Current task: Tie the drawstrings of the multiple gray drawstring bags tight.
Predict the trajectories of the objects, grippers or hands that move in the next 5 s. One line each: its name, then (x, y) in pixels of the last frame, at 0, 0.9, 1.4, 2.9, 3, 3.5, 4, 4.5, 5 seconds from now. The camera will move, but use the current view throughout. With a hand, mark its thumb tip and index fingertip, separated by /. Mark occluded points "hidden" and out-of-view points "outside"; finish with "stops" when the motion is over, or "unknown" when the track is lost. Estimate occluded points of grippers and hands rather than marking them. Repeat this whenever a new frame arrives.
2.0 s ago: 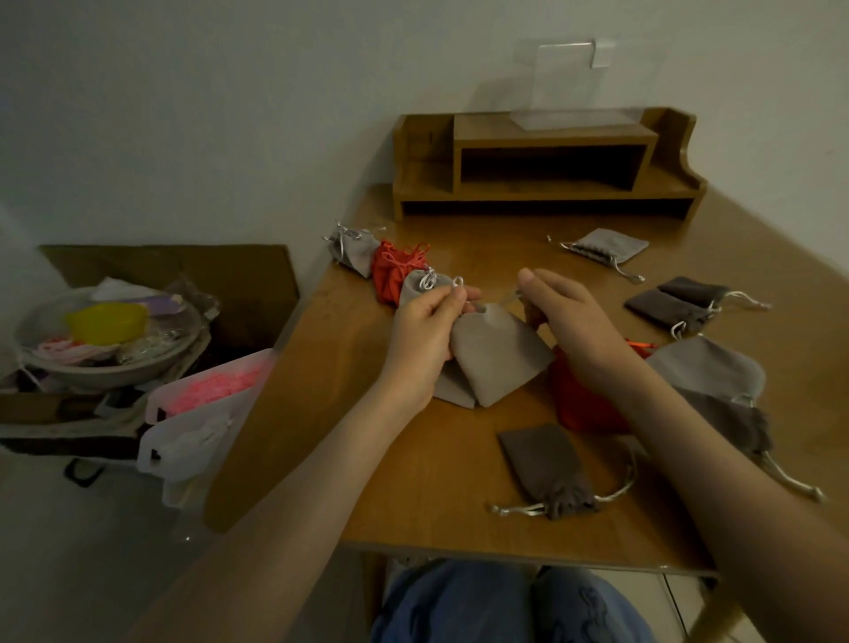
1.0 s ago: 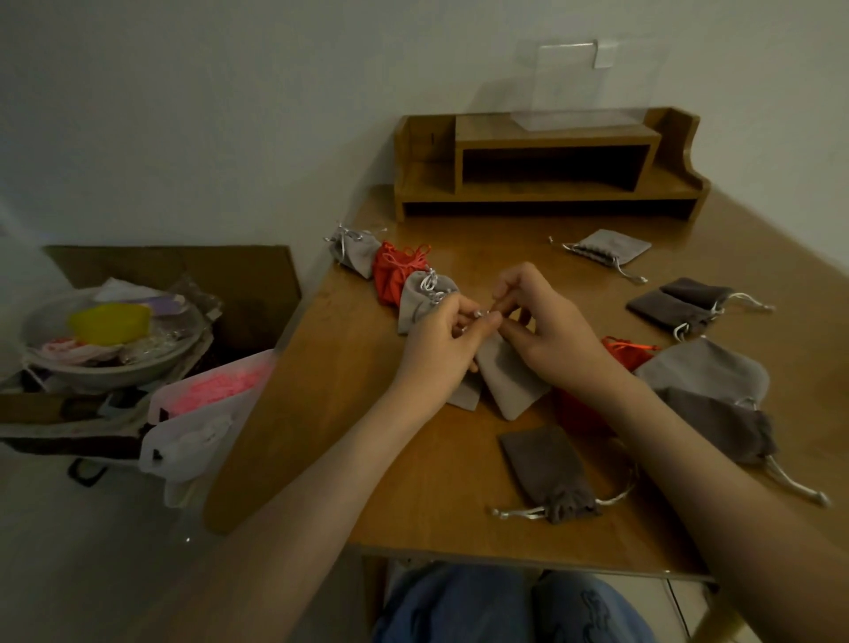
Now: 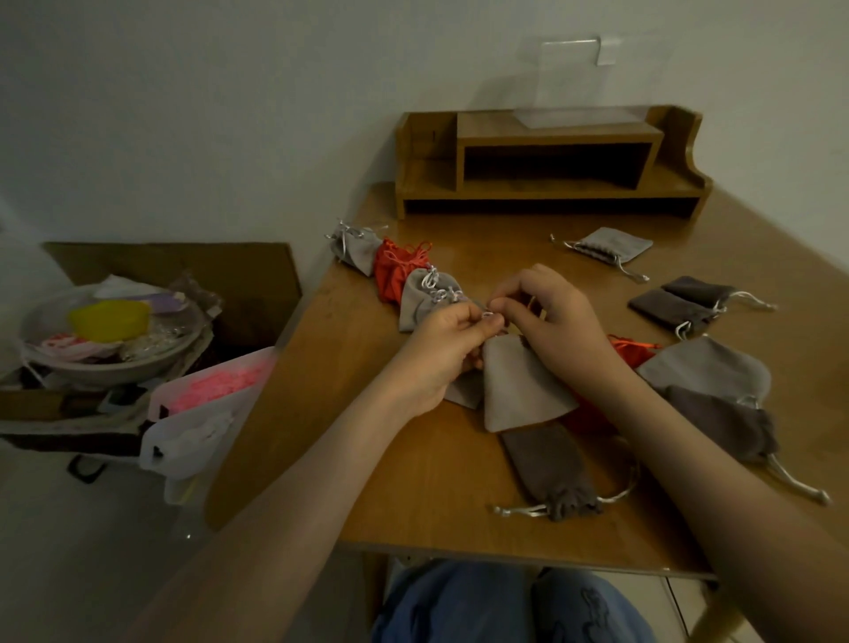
light gray drawstring bag: (521, 386) (522, 387) (519, 379) (495, 376) (498, 375) (497, 370) (489, 372) (491, 371) (499, 369)
left hand: (500, 315)/(505, 325) (493, 312)/(511, 326) (493, 314)/(503, 318) (486, 301)/(499, 304) (486, 302)/(498, 307) (480, 293)/(490, 301) (473, 292)/(490, 304) (476, 293)/(491, 306) (482, 302)/(496, 300)
right hand: (495, 300)/(491, 302) (502, 306)/(497, 306) (490, 305)/(499, 291) (479, 321)/(485, 324) (484, 321)/(488, 325) (480, 316)/(480, 314) (483, 303)/(489, 305) (479, 309)/(483, 311) (495, 308)/(495, 295)

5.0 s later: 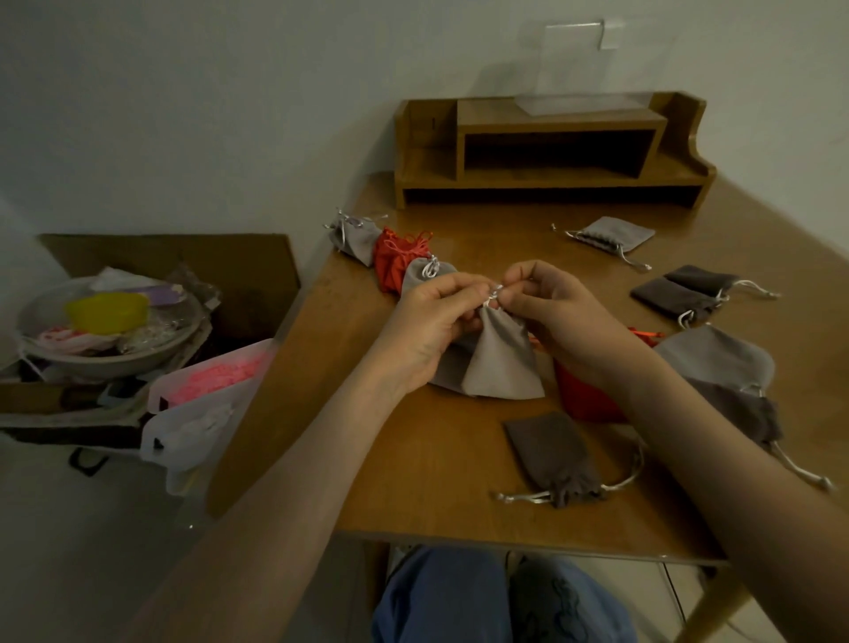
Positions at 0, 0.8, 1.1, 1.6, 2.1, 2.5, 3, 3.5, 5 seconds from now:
light gray drawstring bag: (501, 358) (515, 376) (512, 376) (498, 374) (489, 367) (489, 364) (484, 347) (485, 342) (482, 374)
left hand: (484, 291)/(498, 288) (487, 317)/(479, 307) (483, 307)/(482, 303) (490, 305)/(486, 309) (484, 291)/(467, 284) (486, 289)/(470, 288) (454, 282)/(446, 286) (448, 279)/(450, 284) (473, 287)/(481, 277)
right hand: (497, 296)/(498, 284) (495, 308)/(493, 310) (492, 312)/(486, 307) (492, 312)/(480, 320) (490, 303)/(486, 309) (488, 297)/(482, 306) (502, 287)/(496, 299) (507, 289)/(500, 297) (491, 348)/(497, 282)

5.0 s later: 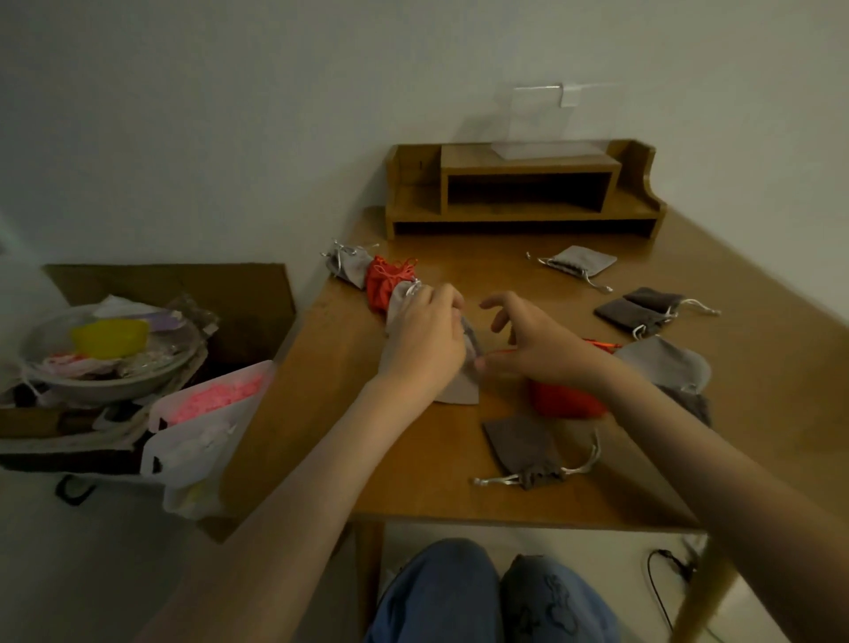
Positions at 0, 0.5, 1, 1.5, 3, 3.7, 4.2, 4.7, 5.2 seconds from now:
light gray drawstring bag: (459, 371) (447, 352) stops
light gray drawstring bag: (666, 365) (636, 366) (609, 302) (521, 324) (501, 326) (521, 350) (535, 351) stops
left hand: (454, 305)/(461, 296) (589, 344)/(586, 333) (562, 281)/(579, 234) (499, 282)/(510, 282) (469, 282)/(467, 295) (494, 290)/(494, 298) (518, 313)/(519, 302) (511, 322)/(506, 317) (524, 336)/(507, 345)
right hand: (470, 357)/(475, 301) (645, 337)/(681, 315) (596, 278)/(602, 267) (517, 302)/(510, 290) (522, 281)/(504, 291) (518, 300)/(506, 305) (525, 311)/(516, 316) (530, 308)/(530, 322) (529, 295)/(529, 319)

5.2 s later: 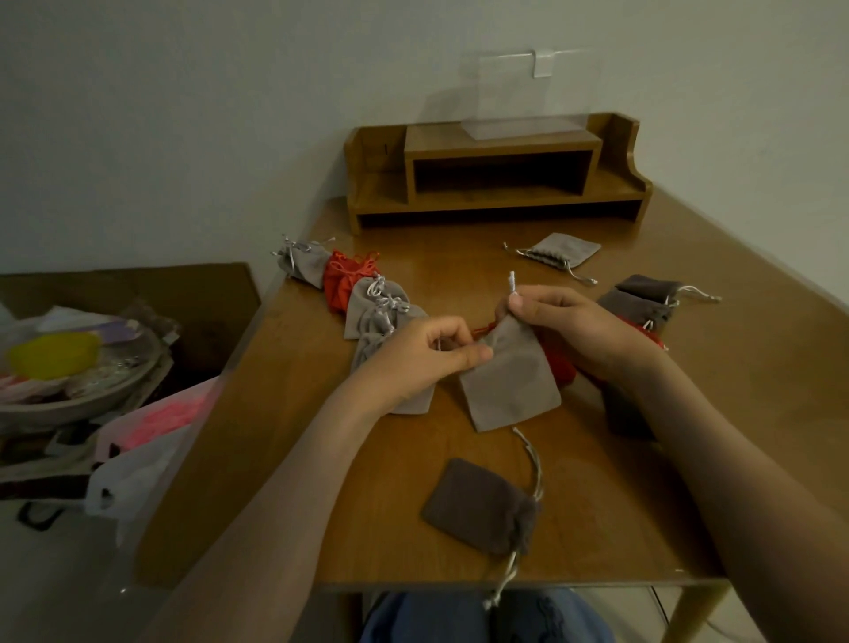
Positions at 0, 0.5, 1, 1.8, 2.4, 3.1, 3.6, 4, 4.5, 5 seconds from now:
light gray drawstring bag: (509, 378) (498, 354) (491, 332) (497, 362) (521, 369) (517, 365) (518, 386) (524, 398) (520, 382) (511, 380)
left hand: (497, 349)/(477, 360) (451, 305)/(452, 339) (438, 285)/(443, 323) (465, 304)/(477, 310) (521, 329)/(524, 317) (487, 319)/(499, 322) (490, 327)/(498, 335) (524, 343)/(525, 350) (471, 295)/(504, 329) (464, 296)/(474, 305)
right hand: (500, 300)/(502, 329) (523, 275)/(504, 297) (558, 259)/(540, 281) (520, 261)/(511, 268) (465, 302)/(468, 312) (503, 266)/(489, 289) (494, 295)/(474, 310) (467, 302)/(458, 311) (492, 303)/(491, 305) (468, 328)/(460, 319)

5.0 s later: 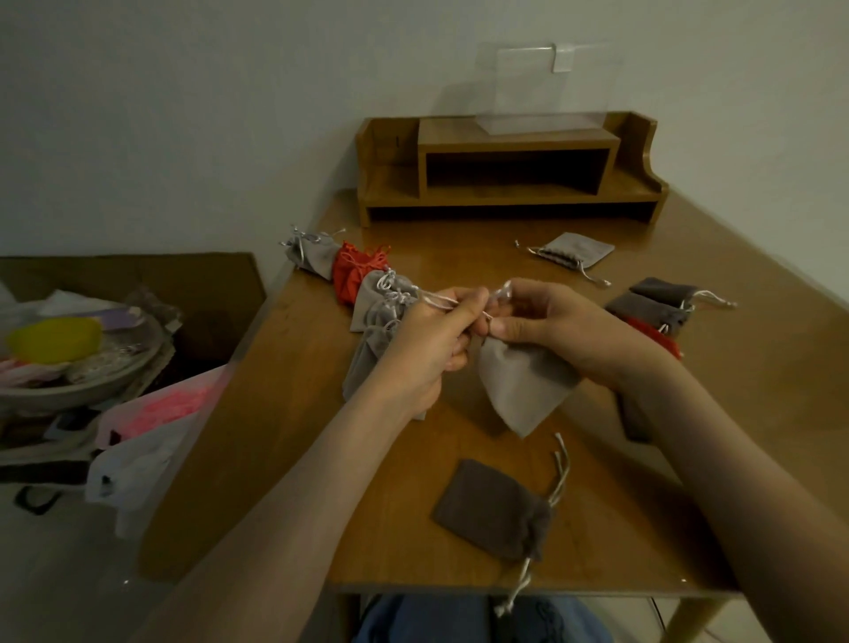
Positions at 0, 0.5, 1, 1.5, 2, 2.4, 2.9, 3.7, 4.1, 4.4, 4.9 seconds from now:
light gray drawstring bag: (525, 382) (520, 372) (521, 379) (513, 387) (512, 371) (499, 353) (498, 376) (500, 363) (501, 385) (507, 382) (526, 379)
left hand: (480, 294)/(490, 304) (491, 307)/(500, 302) (473, 307)/(469, 305) (492, 314)/(484, 313) (478, 307)/(482, 303) (440, 309)/(457, 315) (480, 300)/(482, 300) (483, 292)/(484, 308) (477, 291)/(482, 312) (485, 301)/(485, 304) (504, 328)/(502, 322)
right hand: (484, 327)/(475, 317) (501, 318)/(490, 324) (480, 316)/(480, 324) (497, 321)/(492, 328) (514, 296)/(508, 273) (548, 302)/(516, 305) (497, 304)/(480, 311) (493, 286)/(488, 294) (478, 307)/(459, 281) (488, 303)/(478, 303) (487, 297)/(472, 304)

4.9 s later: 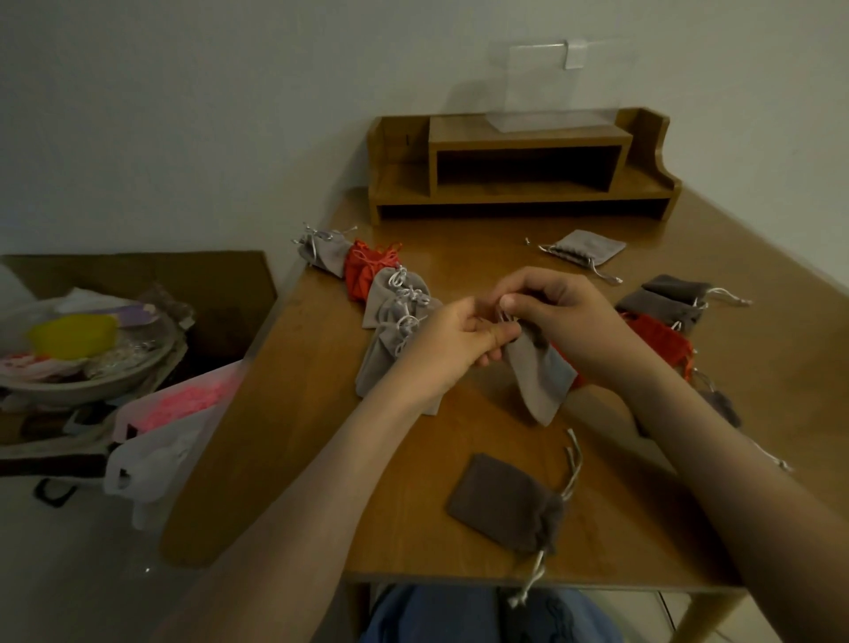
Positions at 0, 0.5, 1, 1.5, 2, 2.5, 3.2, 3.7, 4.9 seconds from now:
light gray drawstring bag: (539, 375) (534, 379) (526, 376) (537, 375) (525, 381) (543, 385) (491, 370) (511, 375) (497, 364)
left hand: (516, 325)/(515, 319) (504, 319)/(510, 329) (502, 316)/(497, 329) (510, 318)/(507, 312) (505, 314)/(516, 316) (515, 321)/(520, 325) (481, 287)/(495, 299) (492, 301)/(479, 305) (484, 297)/(490, 313)
right hand: (500, 294)/(485, 300) (492, 311)/(473, 298) (500, 299)/(489, 296) (491, 297)/(489, 302) (498, 297)/(474, 290) (492, 306)/(499, 307) (499, 309)/(498, 313) (507, 290)/(513, 320) (486, 312)/(483, 282)

